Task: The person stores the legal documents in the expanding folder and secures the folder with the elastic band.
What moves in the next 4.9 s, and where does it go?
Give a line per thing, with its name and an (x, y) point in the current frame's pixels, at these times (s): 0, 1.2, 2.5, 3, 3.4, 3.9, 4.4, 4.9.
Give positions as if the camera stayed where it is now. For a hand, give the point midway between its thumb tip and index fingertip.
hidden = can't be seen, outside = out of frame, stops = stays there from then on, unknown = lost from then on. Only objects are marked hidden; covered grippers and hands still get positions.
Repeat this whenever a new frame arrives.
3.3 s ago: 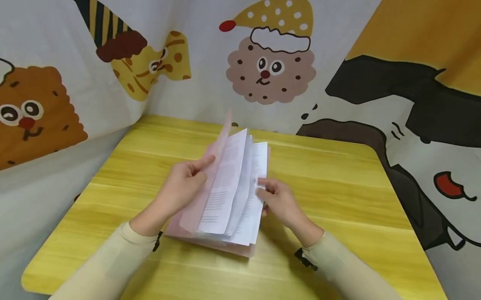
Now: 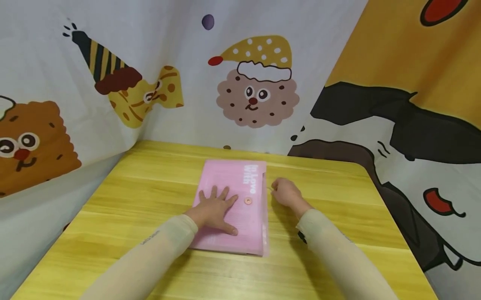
right hand: (274, 189) (282, 187) (247, 199) (242, 202) stops

